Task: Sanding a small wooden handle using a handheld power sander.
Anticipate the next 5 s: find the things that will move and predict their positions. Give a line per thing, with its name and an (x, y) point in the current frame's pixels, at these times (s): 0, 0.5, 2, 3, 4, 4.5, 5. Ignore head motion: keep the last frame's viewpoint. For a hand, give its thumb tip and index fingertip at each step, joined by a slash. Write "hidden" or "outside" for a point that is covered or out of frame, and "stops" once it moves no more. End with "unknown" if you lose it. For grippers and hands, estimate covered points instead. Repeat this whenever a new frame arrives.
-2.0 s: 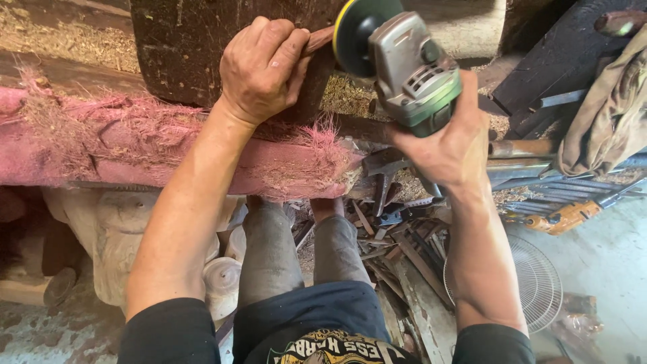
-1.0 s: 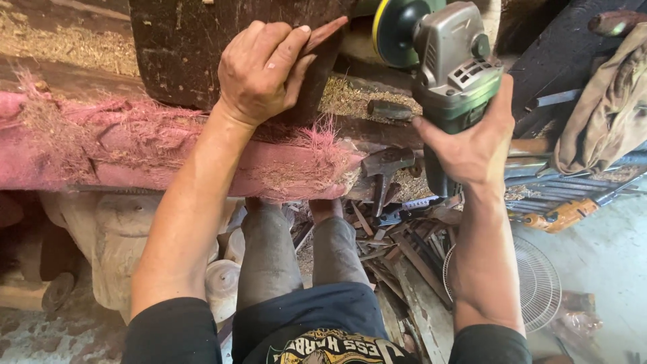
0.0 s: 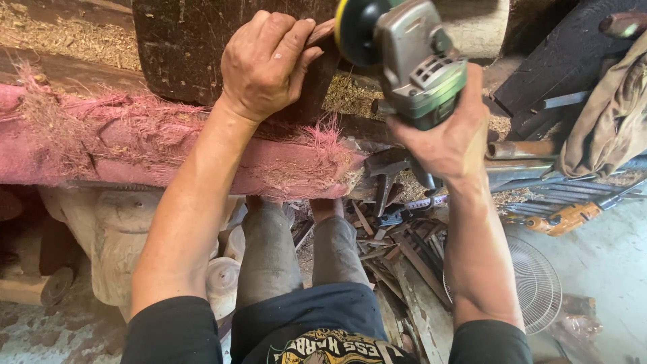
green angle grinder with yellow sanding disc: (423, 76) (410, 78) (459, 98) (419, 80) (454, 80) (419, 82) (455, 78)
left hand: (315, 47)/(308, 21) (320, 50)/(310, 20) (316, 50)/(300, 7) (300, 52)/(298, 26) stops
right hand: (396, 113)/(444, 75) (388, 115)/(435, 77) (419, 129)/(474, 97) (391, 120)/(444, 79) (415, 115)/(471, 78) (393, 123)/(442, 80) (419, 115)/(472, 83)

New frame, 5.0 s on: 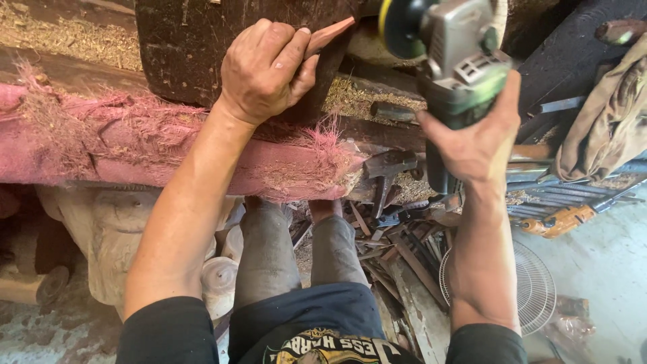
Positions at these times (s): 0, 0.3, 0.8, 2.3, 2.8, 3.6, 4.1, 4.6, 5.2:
green angle grinder with yellow sanding disc: (461, 79) (426, 82) (465, 87) (434, 85) (409, 89) (430, 81) (428, 82) (419, 84) (406, 89)
left hand: (309, 52)/(305, 28) (311, 54)/(307, 30) (310, 54)/(306, 37) (310, 60)/(298, 53) (308, 61)/(300, 48) (306, 60)/(298, 47) (302, 60)/(300, 44) (300, 56)/(297, 46) (297, 57)/(302, 38)
right hand: (424, 115)/(478, 84) (402, 120)/(451, 81) (425, 122)/(479, 87) (404, 123)/(456, 90) (384, 127)/(434, 84) (399, 121)/(448, 86) (398, 123)/(447, 88) (393, 125)/(440, 80) (382, 130)/(430, 82)

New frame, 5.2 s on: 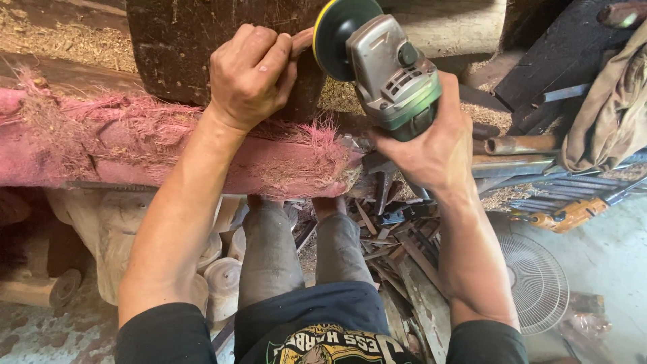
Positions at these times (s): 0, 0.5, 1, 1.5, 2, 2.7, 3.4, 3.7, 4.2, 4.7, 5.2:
green angle grinder with yellow sanding disc: (396, 84) (414, 73) (472, 110) (469, 116) (435, 95) (406, 86) (398, 83) (403, 81) (458, 94) (457, 138) (435, 119)
small reddish wooden handle: (301, 41) (302, 41) (294, 44) (294, 47) (299, 42) (304, 41) (301, 42) (303, 42) (297, 37) (294, 8) (294, 31)
left hand: (287, 56)/(289, 37) (283, 51)/(287, 43) (296, 68)/(264, 72) (288, 65)/(274, 53) (290, 57)/(285, 34) (296, 55)/(293, 28) (293, 53)/(292, 29) (294, 54)/(292, 29) (292, 57)/(283, 37) (258, 21)/(311, 10) (284, 41)/(274, 31)
right hand: (374, 126)/(420, 76) (389, 119)/(437, 72) (434, 143)/(490, 102) (430, 146)/(485, 108) (400, 130)/(452, 95) (376, 124)/(426, 80) (375, 122)/(422, 77) (376, 120)/(425, 77) (421, 129)/(480, 92) (420, 165)/(472, 133) (395, 151)/(456, 123)

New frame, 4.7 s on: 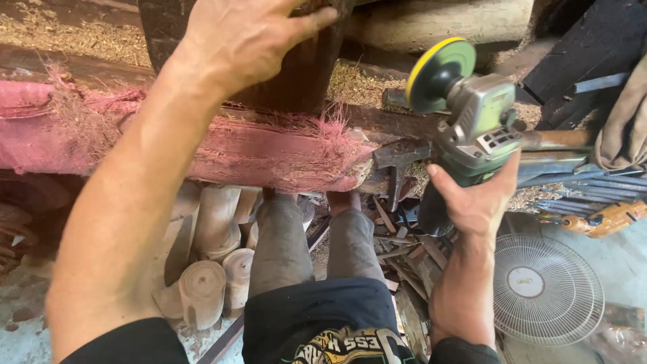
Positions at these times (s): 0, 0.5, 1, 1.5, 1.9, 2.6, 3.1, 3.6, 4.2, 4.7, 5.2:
green angle grinder with yellow sanding disc: (475, 140) (451, 120) (414, 95) (392, 96) (386, 94) (388, 93) (387, 95) (381, 94) (393, 83) (427, 83) (377, 85)
small reddish wooden handle: (308, 6) (308, 30) (303, 36) (303, 38) (302, 39) (306, 42) (304, 41) (303, 37) (300, 29) (299, 17) (293, 24)
left hand: (273, 20)/(326, 7) (298, 40)/(288, 29) (292, 44)/(285, 46) (295, 41)/(283, 52) (292, 43)/(286, 51) (292, 43)/(285, 56) (295, 45)/(284, 57) (299, 42)/(288, 50) (291, 43)/(284, 42) (282, 24)/(283, 13) (285, 29)/(282, 21)
right hand: (434, 166)/(491, 134) (409, 152)/(474, 124) (380, 135)/(441, 88) (371, 134)/(423, 86) (365, 133)/(419, 85) (370, 135)/(423, 82) (367, 135)/(420, 86) (367, 132)/(413, 83) (375, 123)/(427, 80) (391, 125)/(453, 88) (360, 126)/(411, 74)

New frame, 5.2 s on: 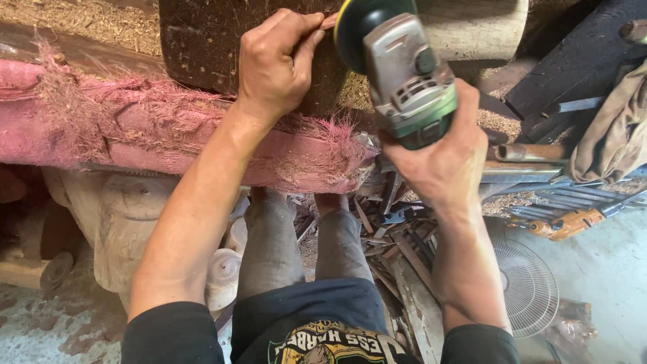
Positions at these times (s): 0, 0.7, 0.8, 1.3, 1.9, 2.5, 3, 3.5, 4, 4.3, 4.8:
green angle grinder with yellow sanding disc: (409, 89) (414, 93) (408, 93) (412, 95) (474, 110) (425, 107) (419, 106) (418, 106) (423, 105) (417, 108) (476, 124)
small reddish wooden handle: (329, 22) (334, 30) (332, 32) (332, 34) (338, 40) (326, 35) (327, 39) (329, 42) (330, 44) (331, 48) (320, 46)
left hand: (320, 27)/(318, 18) (322, 38)/(323, 29) (324, 38)/(325, 30) (324, 42)/(323, 38) (327, 56)/(325, 51) (313, 45)/(307, 38) (311, 44)/(309, 43) (316, 48)/(313, 52) (312, 52)/(315, 48) (309, 59)/(318, 49) (306, 59)/(302, 56)
right hand: (387, 128)/(445, 81) (387, 128)/(446, 93) (383, 129)/(442, 89) (389, 134)/(446, 87) (431, 145)/(492, 120) (391, 141)/(452, 104) (386, 141)/(444, 98) (387, 140)/(445, 97) (391, 142)/(450, 95) (389, 144)/(447, 99) (429, 160)/(494, 118)

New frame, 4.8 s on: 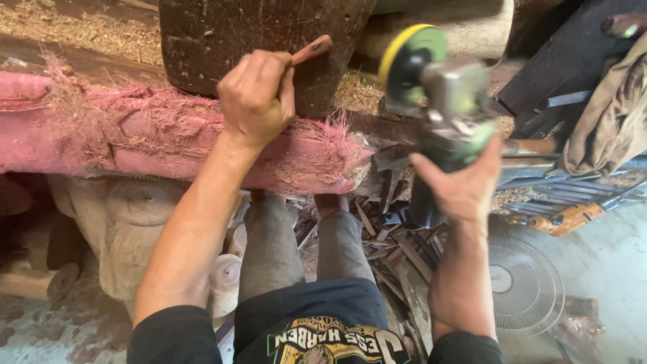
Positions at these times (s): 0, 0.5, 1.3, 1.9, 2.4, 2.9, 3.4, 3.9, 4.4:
green angle grinder with yellow sanding disc: (455, 119) (473, 196) (422, 221) (418, 225) (417, 232) (414, 226) (413, 224) (409, 224) (432, 188)
small reddish wooden handle: (304, 54) (328, 69) (383, 201) (388, 205) (381, 209) (380, 211) (374, 209) (367, 199) (383, 94)
left hand: (292, 66)/(287, 63) (331, 63)/(323, 52) (380, 208)/(391, 197) (383, 206)/(387, 204) (375, 210)/(377, 211) (374, 212)/(374, 209) (367, 207)/(369, 205) (362, 199)/(363, 199) (382, 96)/(376, 87)
right hand: (413, 156)/(472, 113) (468, 224)/(445, 184) (439, 240)/(399, 211) (432, 245)/(391, 222) (428, 251)/(392, 222) (425, 244)/(388, 220) (422, 241)/(388, 218) (418, 242)/(386, 216) (440, 203)/(405, 185)

